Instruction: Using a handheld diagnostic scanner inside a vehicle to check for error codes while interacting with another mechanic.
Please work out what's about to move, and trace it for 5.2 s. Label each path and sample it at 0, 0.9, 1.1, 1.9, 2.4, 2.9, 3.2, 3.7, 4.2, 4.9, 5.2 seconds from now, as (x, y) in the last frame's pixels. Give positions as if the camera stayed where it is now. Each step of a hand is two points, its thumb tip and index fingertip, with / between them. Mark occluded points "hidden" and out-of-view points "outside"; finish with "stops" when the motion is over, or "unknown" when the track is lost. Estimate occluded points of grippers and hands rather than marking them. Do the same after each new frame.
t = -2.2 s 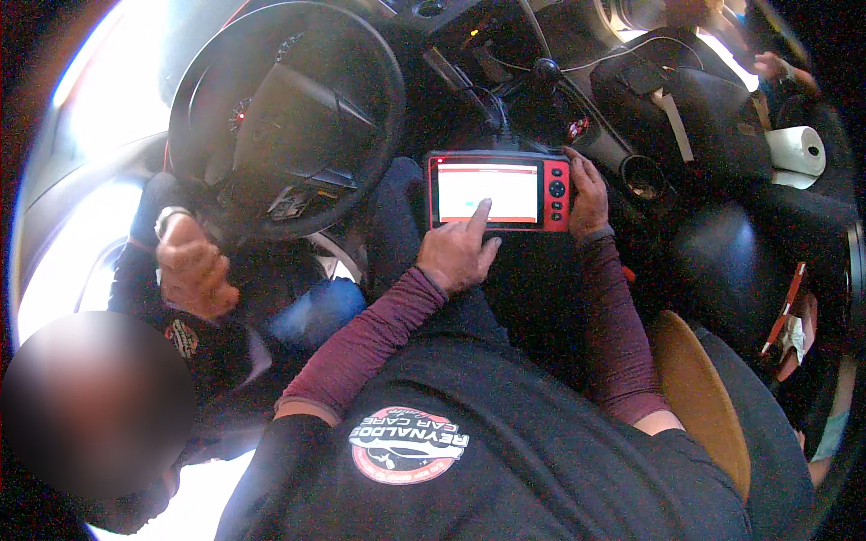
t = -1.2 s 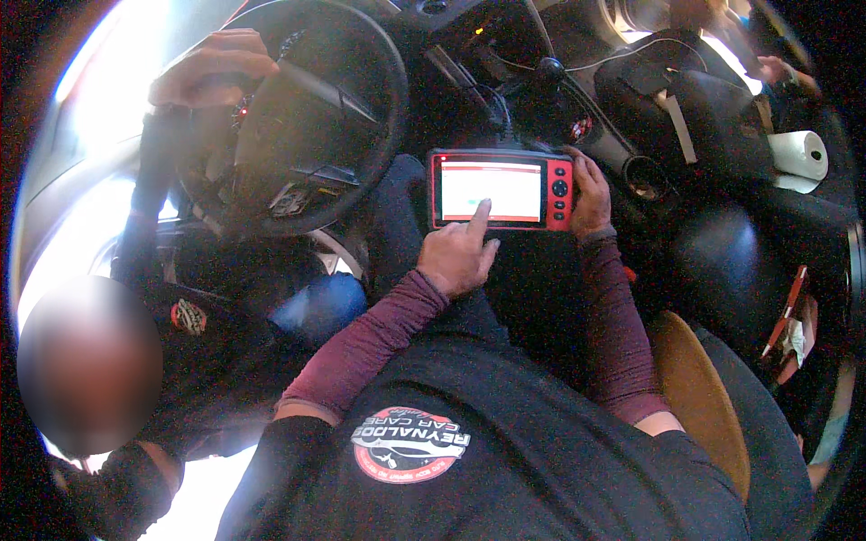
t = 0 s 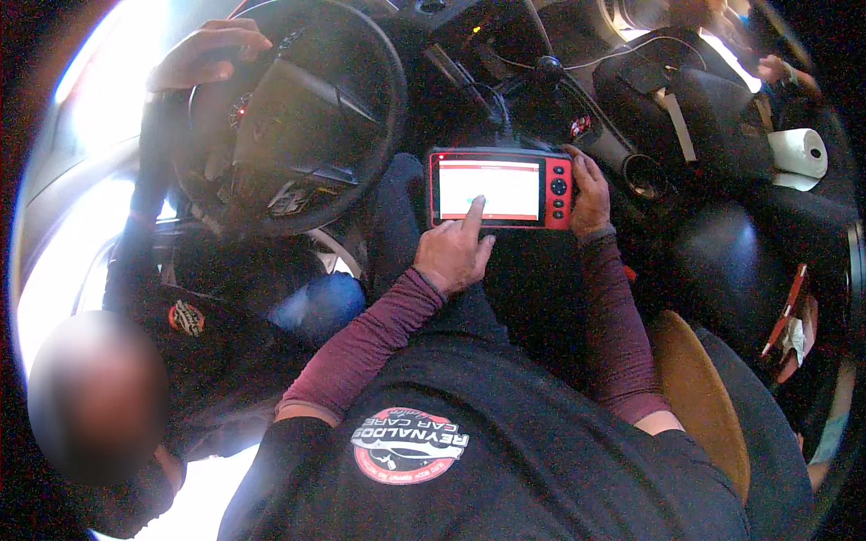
left hand: (490, 241)/(478, 194) (499, 243)/(501, 199) (494, 238)/(493, 196) (493, 232)/(488, 194) (492, 233)/(486, 194) (497, 235)/(490, 192) (500, 239)/(492, 191) (510, 245)/(503, 195) (485, 245)/(466, 197) (493, 249)/(480, 199) (495, 249)/(484, 200)

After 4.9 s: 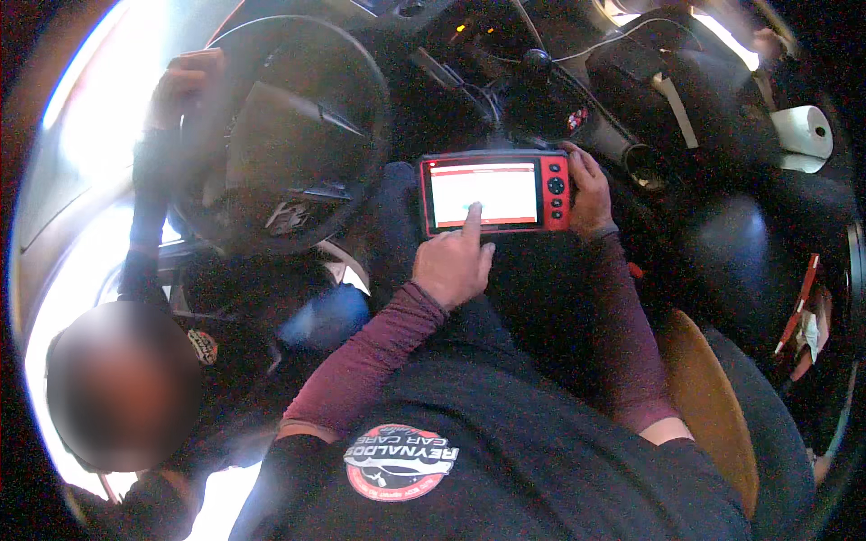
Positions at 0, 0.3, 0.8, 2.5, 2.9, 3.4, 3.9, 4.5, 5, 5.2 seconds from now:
left hand: (489, 250)/(473, 202) (491, 250)/(477, 203) (491, 249)/(476, 202) (509, 250)/(498, 201) (512, 253)/(502, 202) (501, 257)/(484, 205) (492, 252)/(475, 203) (495, 256)/(480, 207) stops

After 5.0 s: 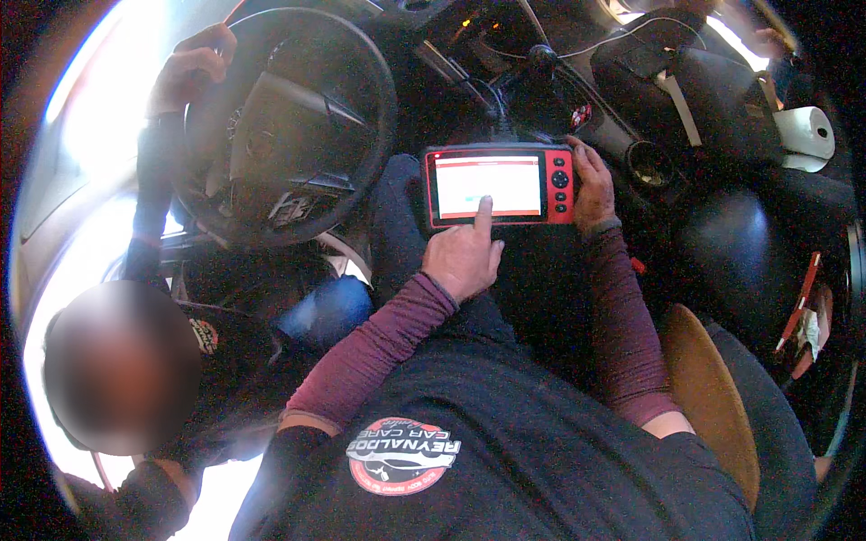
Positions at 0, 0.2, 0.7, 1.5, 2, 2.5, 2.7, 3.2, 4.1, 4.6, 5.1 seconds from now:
left hand: (496, 248)/(480, 199) (500, 247)/(486, 197) (505, 251)/(495, 201) (463, 230)/(420, 174) (486, 261)/(482, 206) (486, 259)/(486, 211) (486, 267)/(490, 219) (480, 267)/(486, 222) (455, 238)/(411, 184) stops
right hand: (579, 148)/(565, 139) (580, 147)/(565, 138) (580, 146)/(565, 139) (550, 151)/(584, 123) (531, 220)/(510, 185) (541, 235)/(510, 199) (543, 232)/(507, 191) (558, 192)/(552, 141) (566, 145)/(571, 129) (572, 153)/(567, 133) unknown

